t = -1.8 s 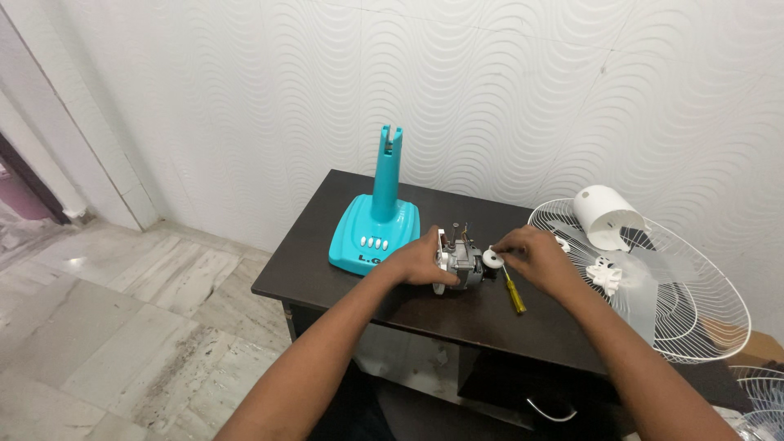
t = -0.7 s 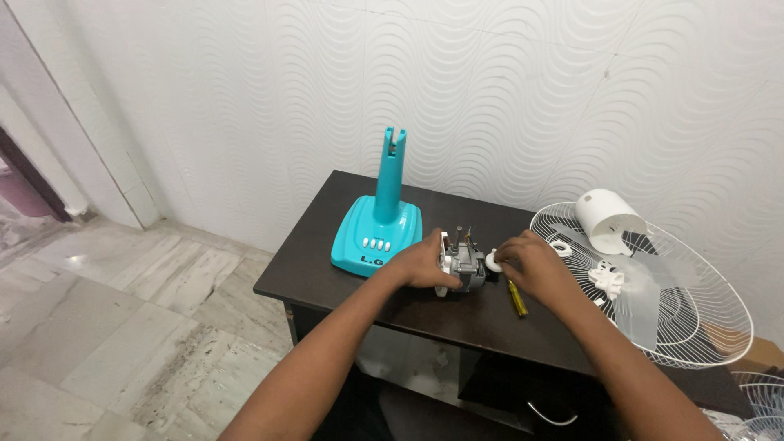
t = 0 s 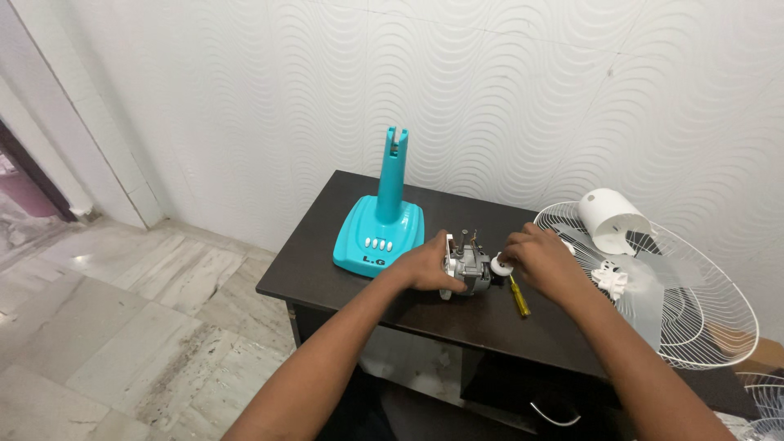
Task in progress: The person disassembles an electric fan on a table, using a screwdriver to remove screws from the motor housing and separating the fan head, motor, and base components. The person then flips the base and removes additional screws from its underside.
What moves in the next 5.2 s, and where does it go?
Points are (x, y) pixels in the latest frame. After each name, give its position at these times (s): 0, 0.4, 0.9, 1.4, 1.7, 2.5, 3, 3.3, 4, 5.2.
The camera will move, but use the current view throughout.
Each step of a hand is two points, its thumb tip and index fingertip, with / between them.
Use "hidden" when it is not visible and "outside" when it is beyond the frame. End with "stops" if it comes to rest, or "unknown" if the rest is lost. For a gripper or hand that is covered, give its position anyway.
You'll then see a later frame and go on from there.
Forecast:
yellow screwdriver: (518, 298) (518, 298) (518, 298) (529, 278) (561, 228) (515, 236) stops
right hand: (510, 265)/(504, 261) (508, 267)/(500, 261) (545, 259)/(537, 233) (525, 283)/(532, 274) (550, 231)/(559, 229) (516, 235)/(510, 218) (517, 236)/(510, 219) (514, 237)/(509, 219) (523, 225)/(518, 213) (514, 226)/(512, 215)

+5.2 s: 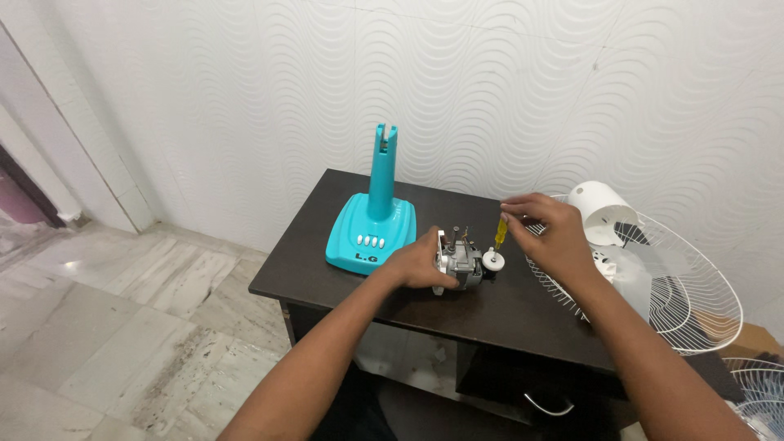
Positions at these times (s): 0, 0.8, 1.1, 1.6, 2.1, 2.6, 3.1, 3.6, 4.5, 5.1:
metal fan motor with white vented plate: (462, 263) (463, 262) (461, 264) (462, 262) (461, 263) (460, 264) (460, 264) (463, 266) (473, 281) (476, 279)
yellow screwdriver: (501, 230) (504, 229) (504, 231) (509, 237) (504, 236) (506, 237) (508, 239) (509, 250) (523, 299) (516, 294)
left hand: (452, 286)/(438, 243) (452, 286)/(440, 240) (453, 287)/(438, 241) (451, 285)/(436, 241) (450, 286)/(436, 242) (450, 287)/(437, 241) (450, 287)/(437, 240) (450, 292)/(439, 244) (457, 307)/(457, 250) (455, 308)/(461, 246)
right hand: (503, 218)/(500, 207) (506, 217)/(503, 204) (504, 220)/(505, 209) (504, 220)/(536, 225) (499, 233)/(506, 221) (500, 219)/(520, 223) (500, 252)/(516, 240) (510, 257)/(520, 248) (518, 307)/(526, 292) (516, 304)/(524, 299)

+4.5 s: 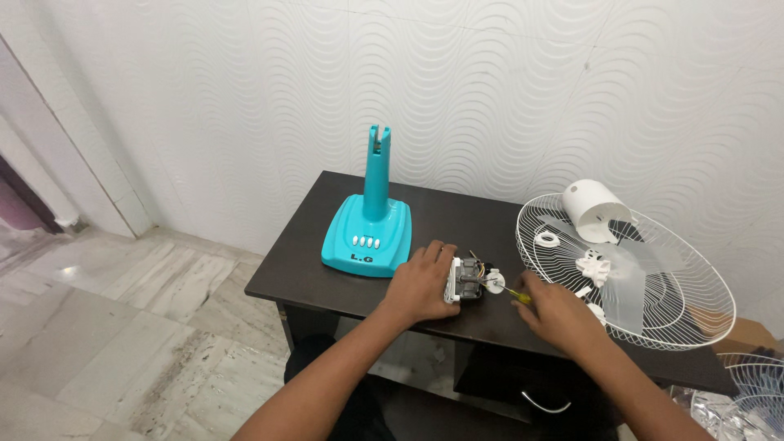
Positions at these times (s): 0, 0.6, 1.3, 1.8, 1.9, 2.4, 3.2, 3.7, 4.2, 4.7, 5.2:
yellow screwdriver: (519, 296) (512, 291) (511, 291) (507, 299) (515, 302) (506, 296) (531, 284) (483, 239) (484, 241) (499, 269) (508, 264)
left hand: (454, 305)/(453, 249) (452, 306)/(458, 245) (452, 311)/(462, 250) (445, 316)/(467, 254) (446, 317)/(466, 253) (448, 313)/(467, 254) (446, 308)/(455, 273) (447, 318)/(449, 278) (447, 315)/(447, 277) (449, 315)/(444, 272) (467, 343)/(461, 262)
right hand: (514, 304)/(523, 289) (513, 301)/(521, 296) (510, 290)/(515, 300) (511, 304)/(515, 308) (509, 306)/(512, 299) (507, 304)/(507, 296) (532, 294)/(530, 298) (495, 237)/(477, 235) (485, 242)/(475, 246) (488, 246)/(482, 254) (496, 268)/(495, 280)

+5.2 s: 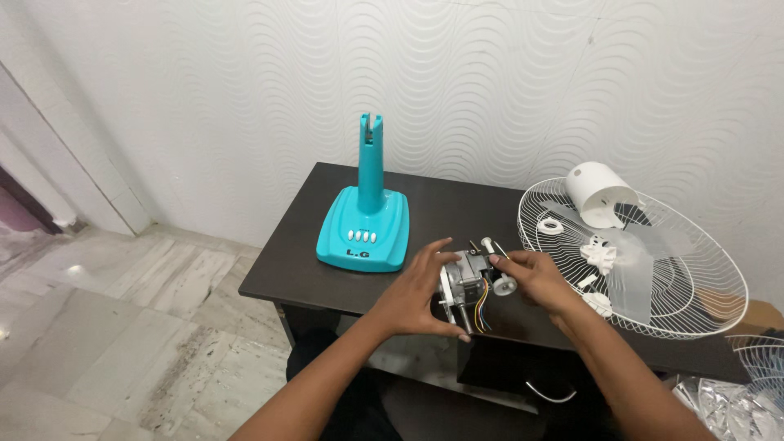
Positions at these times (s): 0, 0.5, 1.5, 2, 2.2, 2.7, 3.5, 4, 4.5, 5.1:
metal fan motor with white vented plate: (468, 277) (467, 272) (469, 257) (466, 255) (460, 253) (430, 232) (439, 240) (432, 240) (425, 234) (430, 233)
yellow screwdriver: (506, 255) (517, 258) (530, 255) (527, 255) (527, 252) (503, 257) (500, 268) stops
white cylindrical motor housing: (600, 194) (600, 194) (600, 194) (600, 194) (600, 194) (600, 194) (600, 194) (600, 194) (594, 183) (587, 181)
left hand: (465, 340)/(456, 255) (465, 307)/(445, 248) (456, 287)/(446, 242) (456, 287)/(444, 239) (457, 288)/(440, 235) (446, 265)/(393, 212) (450, 276)/(405, 213) (445, 272)/(401, 213) (443, 265)/(396, 212) (448, 264)/(404, 226)
right hand: (494, 259)/(494, 271) (495, 266)/(490, 261) (497, 277)/(494, 228) (496, 276)/(500, 220) (494, 269)/(505, 215) (506, 268)/(500, 251) (492, 273)/(497, 251) (530, 247)/(533, 231) (551, 208)/(566, 192) (563, 194)/(580, 183)

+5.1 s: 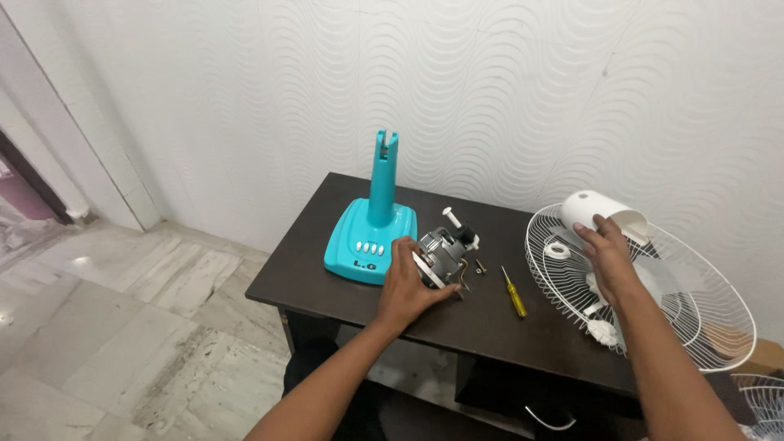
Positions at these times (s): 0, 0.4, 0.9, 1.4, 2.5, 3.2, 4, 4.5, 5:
metal fan motor with white vented plate: (442, 254) (455, 265) (454, 268) (449, 284) (447, 284) (441, 275) (474, 259) (556, 245) (512, 264)
white cylindrical motor housing: (601, 217) (561, 257) (547, 264) (545, 254) (403, 220) (374, 226) (374, 232) (424, 258) (446, 284)
left hand: (457, 287)/(416, 245) (469, 310)/(425, 260) (461, 291)/(427, 261) (448, 279)/(429, 264) (418, 250)/(364, 204) (388, 260)/(335, 220) (384, 264)/(343, 223) (407, 282)/(397, 239) (437, 321)/(423, 259)
right hand: (576, 227)/(593, 218) (563, 307)/(576, 273) (550, 313)/(557, 279) (565, 291)/(568, 278) (491, 275)/(492, 233) (412, 302)/(464, 256) (472, 281)/(503, 239) (576, 270)/(581, 220) (523, 295)/(525, 224)

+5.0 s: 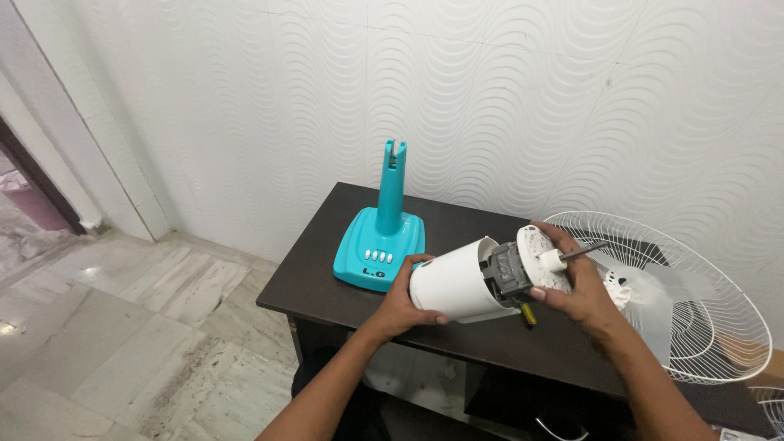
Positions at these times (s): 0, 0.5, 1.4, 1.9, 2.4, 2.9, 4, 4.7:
metal fan motor with white vented plate: (523, 263) (505, 276) (492, 278) (500, 277) (484, 272) (479, 270) (476, 274) (484, 276)
left hand: (449, 322)/(434, 261) (466, 338)/(438, 263) (459, 336)/(452, 267) (472, 336)/(455, 267) (473, 331)/(447, 270) (470, 331)/(444, 270) (475, 324)/(458, 254) (479, 323)/(466, 254)
right hand: (535, 294)/(535, 225) (497, 311)/(509, 239) (490, 263)/(489, 242) (525, 238)/(491, 248) (480, 258)/(479, 239) (468, 297)/(477, 234) (457, 304)/(468, 240) (466, 309)/(476, 250)

